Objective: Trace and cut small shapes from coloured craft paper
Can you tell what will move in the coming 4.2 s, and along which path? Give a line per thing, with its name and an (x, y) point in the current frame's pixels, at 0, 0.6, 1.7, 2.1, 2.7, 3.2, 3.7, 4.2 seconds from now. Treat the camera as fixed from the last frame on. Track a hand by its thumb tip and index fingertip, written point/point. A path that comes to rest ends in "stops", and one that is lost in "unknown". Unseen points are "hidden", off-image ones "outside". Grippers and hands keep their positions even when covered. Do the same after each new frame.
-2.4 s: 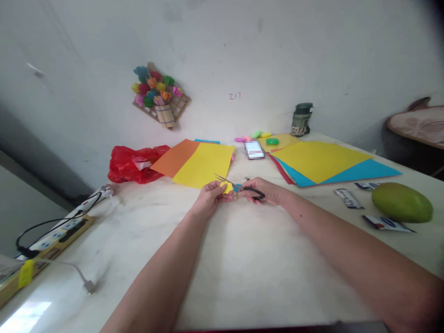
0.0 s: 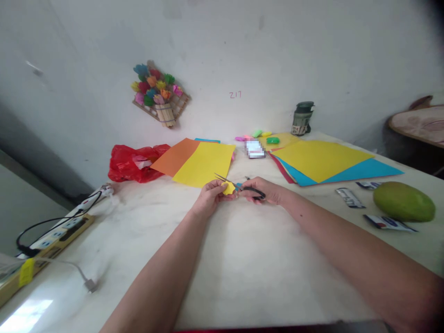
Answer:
black-handled scissors: (241, 188) (241, 187) (244, 176) (242, 180) (241, 177) (242, 177) (243, 177) (240, 185)
small yellow paper piece: (229, 188) (230, 187) (232, 190) (236, 198) (233, 192) (232, 190) (229, 185) (225, 182)
left hand: (227, 186)/(226, 187) (227, 184)/(226, 186) (234, 190)/(231, 192) (241, 199)/(236, 200) (236, 191)/(231, 191) (224, 178)/(230, 189) (230, 186)/(225, 185) (225, 182)/(224, 184)
right hand: (239, 194)/(241, 198) (238, 194)/(239, 197) (241, 188)/(239, 179) (240, 193)/(235, 182) (239, 190)/(237, 181) (238, 190)/(236, 180) (239, 189)/(238, 180) (238, 190)/(243, 195)

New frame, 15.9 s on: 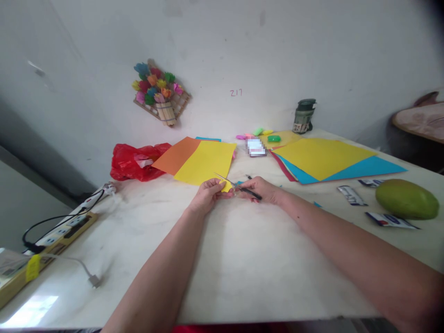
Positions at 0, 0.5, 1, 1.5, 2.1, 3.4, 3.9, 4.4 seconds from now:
black-handled scissors: (239, 188) (240, 187) (241, 187) (240, 187) (241, 187) (245, 174) stops
small yellow paper piece: (227, 186) (227, 186) (227, 187) (228, 187) (228, 187) (234, 192) stops
left hand: (226, 184)/(225, 186) (226, 183)/(225, 186) (226, 184)/(225, 186) (226, 184)/(225, 186) (226, 184)/(225, 186) (235, 188)/(232, 190) (237, 191)/(233, 193) (237, 192)/(233, 193)
right hand: (238, 194)/(234, 193) (239, 194)/(237, 195) (240, 195)/(238, 197) (240, 195)/(237, 196) (239, 194)/(238, 197) (241, 187)/(238, 176) stops

